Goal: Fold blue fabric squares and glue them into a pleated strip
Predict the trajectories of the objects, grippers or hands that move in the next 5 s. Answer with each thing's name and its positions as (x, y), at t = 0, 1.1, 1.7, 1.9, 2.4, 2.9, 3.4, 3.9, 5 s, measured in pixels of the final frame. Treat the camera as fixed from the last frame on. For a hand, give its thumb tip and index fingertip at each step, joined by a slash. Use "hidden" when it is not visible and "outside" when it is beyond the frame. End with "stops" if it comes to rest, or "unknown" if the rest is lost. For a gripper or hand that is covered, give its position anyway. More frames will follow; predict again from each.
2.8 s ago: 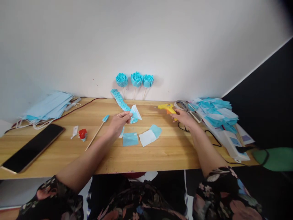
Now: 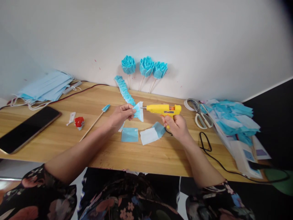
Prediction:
yellow hot glue gun: (164, 110) (164, 111) (164, 111) (164, 112) (171, 106) (180, 112) stops
folded blue fabric square: (138, 111) (137, 109) (137, 109) (138, 109) (137, 106) (139, 107) (141, 111) (145, 122) (145, 121)
left hand: (137, 111)/(132, 114) (136, 108)/(131, 112) (136, 108)/(131, 112) (136, 108)/(132, 112) (134, 106)/(130, 110) (136, 108)/(131, 112) (139, 111)/(134, 115) (143, 122)/(139, 122) (145, 120)/(143, 124)
right hand: (165, 114)/(164, 122) (165, 116)/(165, 125) (164, 117)/(163, 123) (163, 118)/(161, 120) (170, 112)/(167, 112) (187, 105)/(186, 113) (155, 115)/(149, 112) (148, 112)/(144, 113) (148, 114)/(149, 118)

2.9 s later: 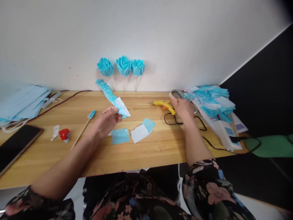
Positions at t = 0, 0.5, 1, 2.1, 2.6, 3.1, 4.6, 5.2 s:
folded blue fabric square: (122, 108) (124, 112) (130, 121) (132, 121) (130, 121) (131, 121) (128, 123) (126, 120)
left hand: (118, 109)/(116, 114) (122, 112)/(118, 117) (129, 121)/(125, 123) (131, 120)/(130, 124) (130, 119)/(127, 124) (132, 120)/(131, 124) (130, 117)/(128, 120) (128, 115)/(127, 118)
right hand: (170, 97)/(171, 105) (139, 113)/(132, 111) (131, 111)/(129, 113) (132, 113)/(134, 116) (133, 114)/(129, 106) (134, 114)/(129, 106) (132, 116)/(124, 109) (133, 117)/(125, 106)

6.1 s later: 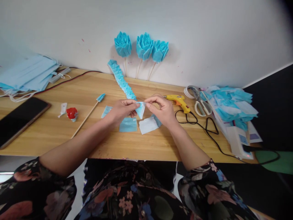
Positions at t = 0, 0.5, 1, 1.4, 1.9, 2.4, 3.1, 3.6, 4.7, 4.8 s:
folded blue fabric square: (140, 109) (140, 110) (141, 109) (139, 108) (140, 108) (141, 109) (137, 105) (137, 105) (139, 104) (139, 104)
left hand: (142, 105)/(139, 108) (141, 104)/(139, 107) (140, 104)/(141, 105) (139, 103)/(139, 104) (141, 104)/(140, 106) (142, 104)/(140, 106) (138, 102)/(135, 103) (139, 102)/(136, 103) (141, 104)/(138, 105) (141, 104)/(138, 105)
right hand: (146, 104)/(144, 104) (146, 105)/(142, 106) (149, 105)/(142, 105) (149, 105)/(144, 102) (144, 106)/(142, 98) (144, 106)/(143, 97) (149, 105)/(145, 95) (140, 110)/(137, 111) (143, 106)/(145, 106) (143, 106)/(145, 105)

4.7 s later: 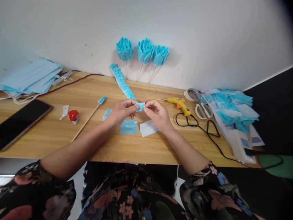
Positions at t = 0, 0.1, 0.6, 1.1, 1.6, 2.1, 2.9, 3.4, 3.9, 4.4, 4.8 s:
left hand: (142, 107)/(139, 108) (142, 107)/(139, 108) (145, 108)/(142, 109) (141, 111)/(138, 112) (142, 114)/(139, 114) (144, 110)/(142, 110) (141, 114)/(138, 114) (143, 111)/(139, 112) (144, 111)/(141, 109) (143, 112)/(139, 112) (144, 114)/(140, 114)
right hand: (144, 109)/(145, 108) (144, 109)/(146, 108) (144, 108)/(147, 100) (143, 111)/(142, 101) (144, 113)/(140, 101) (148, 112)/(143, 100) (150, 109)/(144, 97) (147, 113)/(141, 102) (148, 107)/(146, 96) (145, 109)/(143, 97) (145, 110)/(142, 97)

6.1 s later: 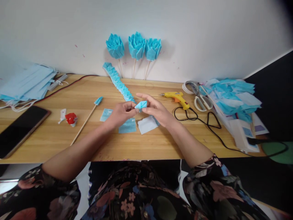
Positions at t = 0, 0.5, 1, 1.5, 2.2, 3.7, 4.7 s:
folded blue fabric square: (141, 106) (141, 104) (142, 103) (140, 104) (139, 104) (147, 99) (142, 106)
left hand: (140, 110)/(136, 111) (140, 110)/(137, 110) (140, 109)/(137, 108) (140, 109)/(135, 111) (139, 108)/(135, 110) (135, 102)/(133, 105) (125, 96)/(127, 100)
right hand: (142, 108)/(136, 94) (145, 101)/(142, 95) (146, 99)/(142, 94) (141, 106)/(137, 95) (143, 104)/(138, 94) (150, 98)/(148, 90) (144, 104)/(143, 95)

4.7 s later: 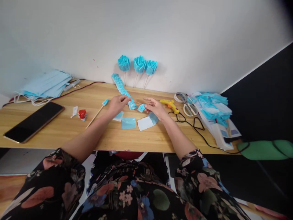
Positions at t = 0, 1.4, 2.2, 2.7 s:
left hand: (129, 99)/(130, 102) (134, 104)/(133, 107) (131, 99)/(132, 101) (128, 106)/(128, 110)
right hand: (144, 106)/(143, 99) (140, 104)/(137, 100) (152, 106)/(148, 103) (173, 107)/(176, 109)

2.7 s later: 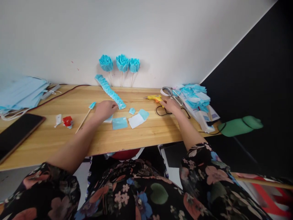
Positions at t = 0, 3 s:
yellow hot glue gun: (157, 99) (138, 103)
right hand: (161, 101)/(164, 103) (137, 107)/(142, 112)

